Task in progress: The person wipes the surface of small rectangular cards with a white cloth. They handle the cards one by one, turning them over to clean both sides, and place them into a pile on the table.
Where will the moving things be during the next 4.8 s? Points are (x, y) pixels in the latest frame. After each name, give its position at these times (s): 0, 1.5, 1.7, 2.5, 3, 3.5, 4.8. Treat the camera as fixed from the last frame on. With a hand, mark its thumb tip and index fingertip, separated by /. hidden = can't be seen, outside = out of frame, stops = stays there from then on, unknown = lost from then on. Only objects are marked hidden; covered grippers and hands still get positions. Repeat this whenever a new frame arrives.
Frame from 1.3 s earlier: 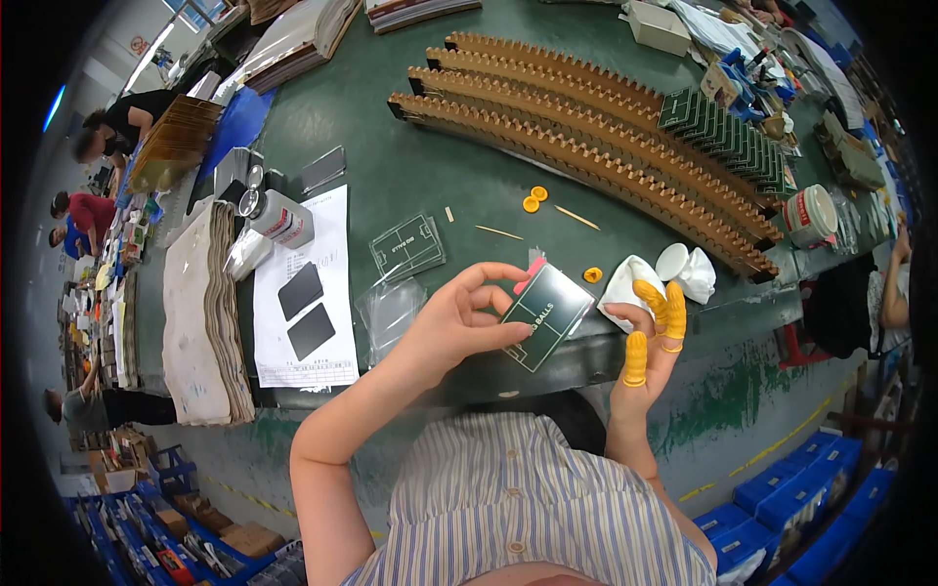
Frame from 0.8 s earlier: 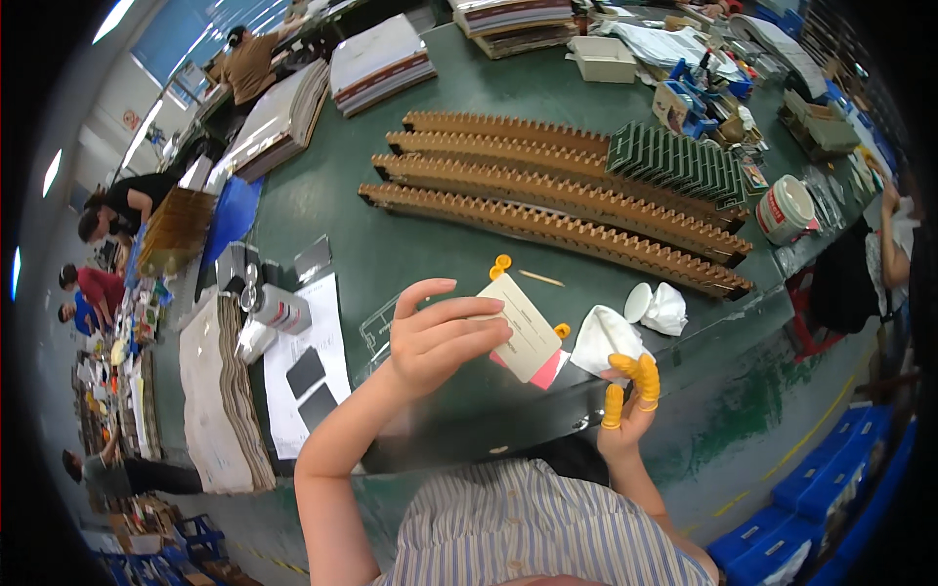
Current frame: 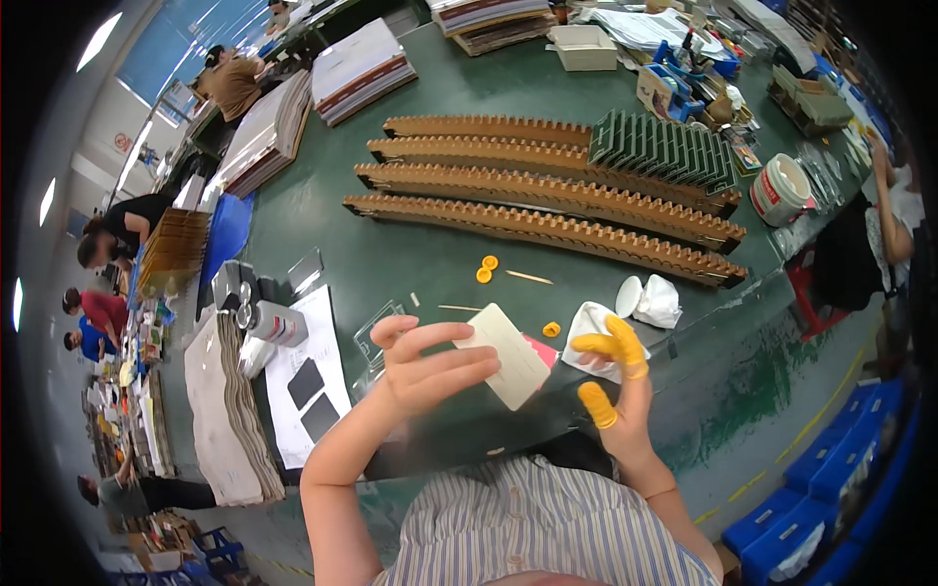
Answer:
green and cream printed card: (503, 356) (441, 426) (415, 433) (359, 438) stops
white wiping cloth: (592, 334) (592, 334) (592, 334) (617, 328) (360, 418) (321, 442) (260, 306)
left hand: (477, 360)/(490, 361) (426, 425)/(425, 428) (404, 437)/(402, 436) (352, 436)/(349, 430) (351, 446)/(329, 416) (293, 422)/(297, 413) (318, 311)/(292, 293)
right hand: (578, 384)/(608, 322) (595, 355)/(510, 324) (462, 380)/(446, 320) (632, 310)/(633, 271) (363, 388)/(329, 344) (314, 416)/(306, 401) (286, 282)/(267, 288)

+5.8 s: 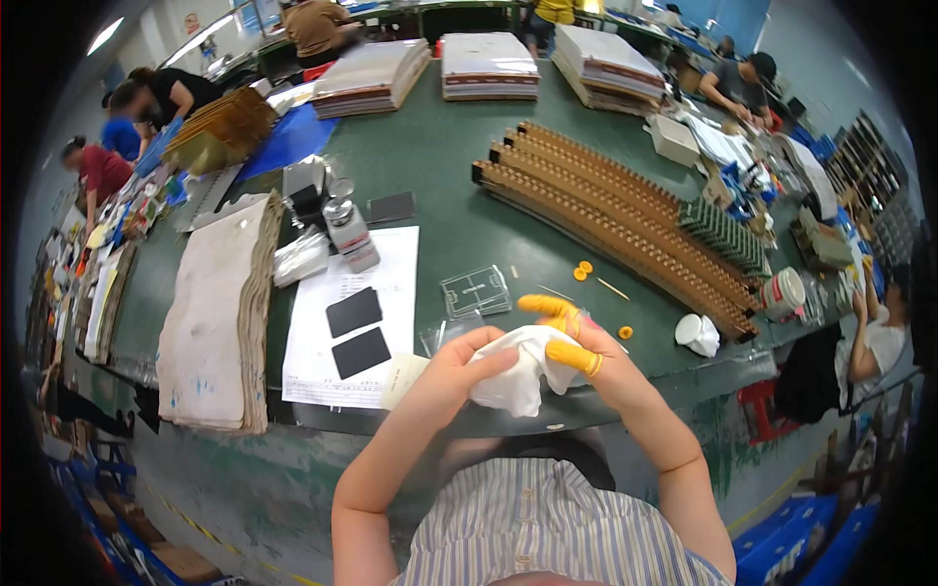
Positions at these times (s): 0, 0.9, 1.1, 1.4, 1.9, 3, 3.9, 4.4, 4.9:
white wiping cloth: (519, 369) (569, 372) (564, 364) (580, 365) (572, 366) (590, 396) (563, 414) (553, 410) (555, 421)
left hand: (508, 348)/(515, 339) (560, 386)/(549, 354) (555, 378)/(545, 348) (577, 387)/(569, 355) (557, 379)/(557, 353) (563, 416)/(578, 387) (552, 399)/(568, 382) (539, 393)/(555, 380) (546, 395)/(567, 394)
right hand: (561, 337)/(537, 318) (611, 338)/(611, 306) (637, 333)/(602, 303) (623, 347)/(604, 310) (568, 376)/(605, 317) (592, 413)/(590, 319) (583, 436)/(573, 399) (664, 343)/(606, 353) (614, 368)/(558, 417)

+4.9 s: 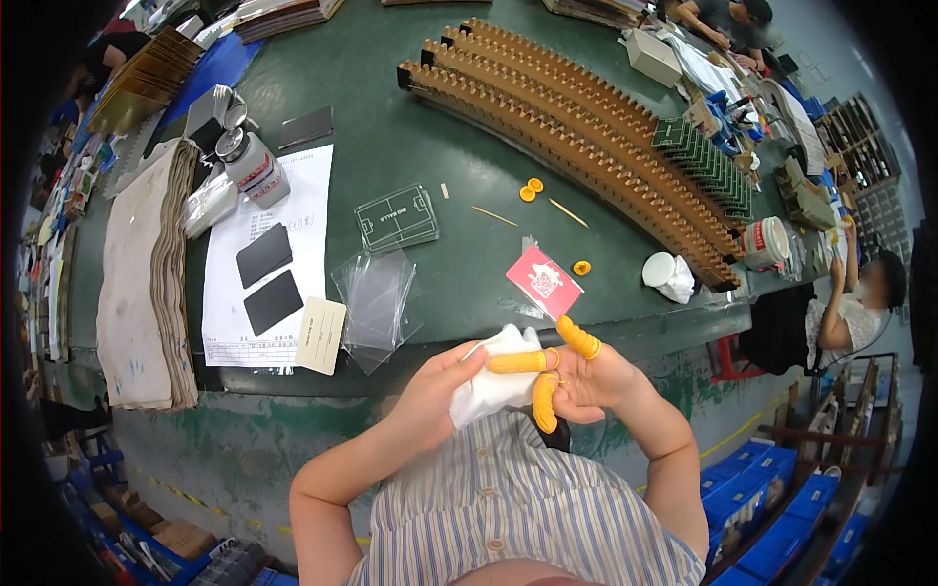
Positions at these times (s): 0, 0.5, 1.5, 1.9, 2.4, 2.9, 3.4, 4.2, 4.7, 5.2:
white wiping cloth: (494, 377) (491, 382) (486, 392) (470, 375) (486, 373) (520, 367) (493, 400) (486, 388) (511, 363) (497, 383)
left hand: (481, 346)/(509, 342) (477, 349)/(505, 344) (479, 369)/(500, 357) (455, 356)/(483, 340) (466, 358)/(490, 335) (494, 398)/(509, 375) (474, 403)/(489, 384) (478, 377)/(501, 367) (489, 407)/(503, 377) (482, 418)/(495, 396)
right hand: (567, 313)/(497, 370) (541, 391)/(510, 374) (549, 412)/(519, 372) (543, 412)/(529, 367) (627, 325)/(541, 332) (533, 401)/(521, 320) (579, 365)/(578, 290) (542, 406)/(536, 387) (529, 398)/(524, 342) (533, 381)/(550, 301)

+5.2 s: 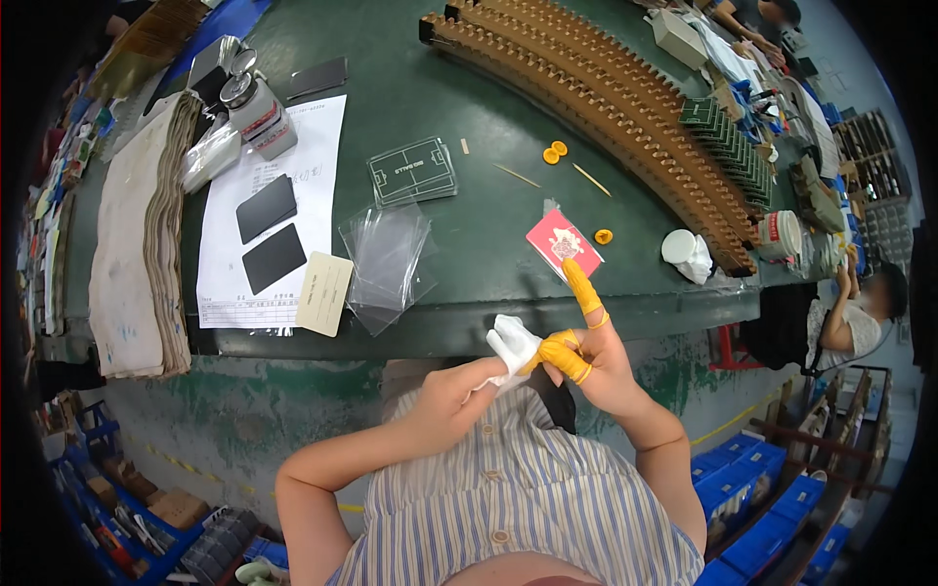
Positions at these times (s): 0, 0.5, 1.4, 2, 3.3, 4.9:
white wiping cloth: (510, 352) (507, 355) (503, 323) (526, 363) (489, 360) (477, 311)
left hand: (492, 388)/(507, 365) (498, 348)/(519, 338) (490, 346)/(497, 320) (487, 392)/(508, 358) (458, 344)/(471, 338) (343, 286)/(285, 256)
right hand: (550, 351)/(571, 268) (553, 364)/(541, 357) (592, 340)/(591, 274) (601, 357)/(586, 290) (539, 459)/(516, 431) (515, 269)/(478, 238)

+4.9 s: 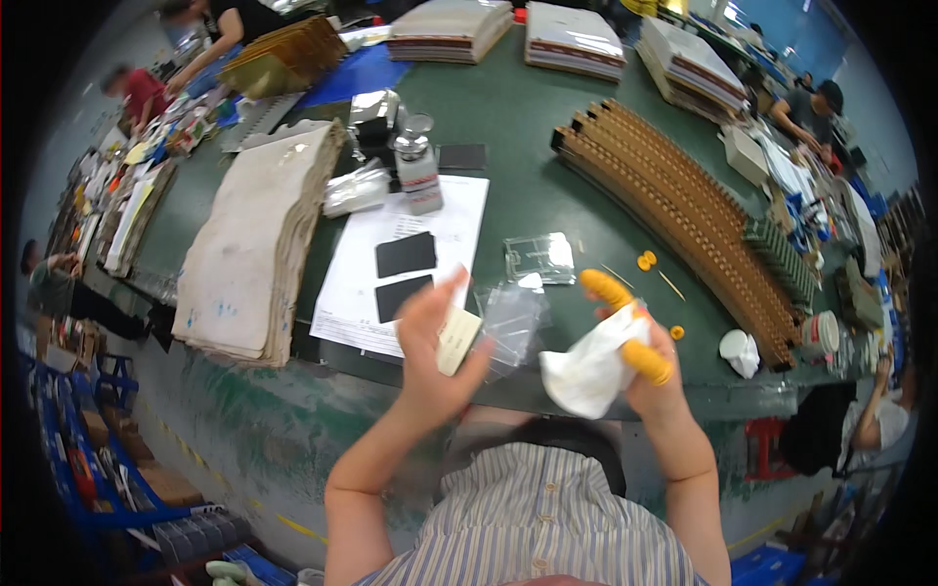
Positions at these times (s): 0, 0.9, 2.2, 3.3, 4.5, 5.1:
white wiping cloth: (592, 366) (426, 135) (469, 340) (475, 345) (473, 336) (527, 262)
left hand: (481, 332)/(450, 293) (446, 193)/(419, 164) (467, 384)/(423, 328) (468, 378)/(427, 330) (472, 384)/(411, 322) (465, 375)/(404, 324)
right hand: (627, 336)/(599, 313) (453, 147)/(430, 135) (506, 356)/(494, 348) (511, 358)/(504, 348) (507, 345)/(498, 337) (541, 276)/(515, 256)

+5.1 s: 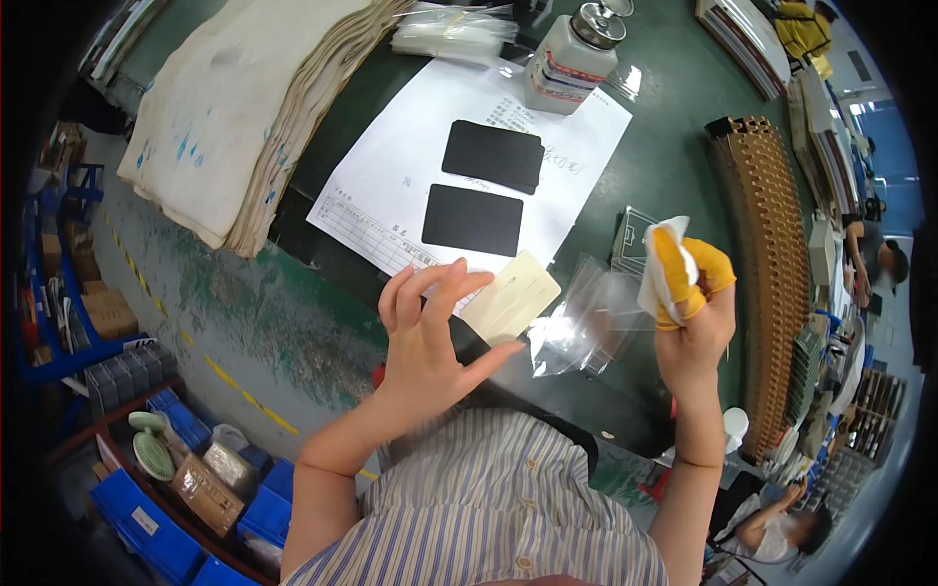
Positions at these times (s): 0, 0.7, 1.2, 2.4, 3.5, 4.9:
green and cream printed card: (510, 299) (510, 299) (520, 339) (647, 411) (653, 449) (666, 424)
white wiping cloth: (660, 271) (699, 315) (702, 346) (722, 440) stops
left hand: (503, 346)/(465, 269) (505, 337)/(466, 256) (513, 354)/(510, 325) (614, 409)/(659, 375) (623, 467)/(631, 486) (654, 426)/(702, 390)
right hand: (656, 287)/(654, 257) (696, 332)/(707, 305) (696, 366)/(717, 336) (716, 437)/(745, 428) (668, 459)/(730, 392) (711, 445)/(722, 409)

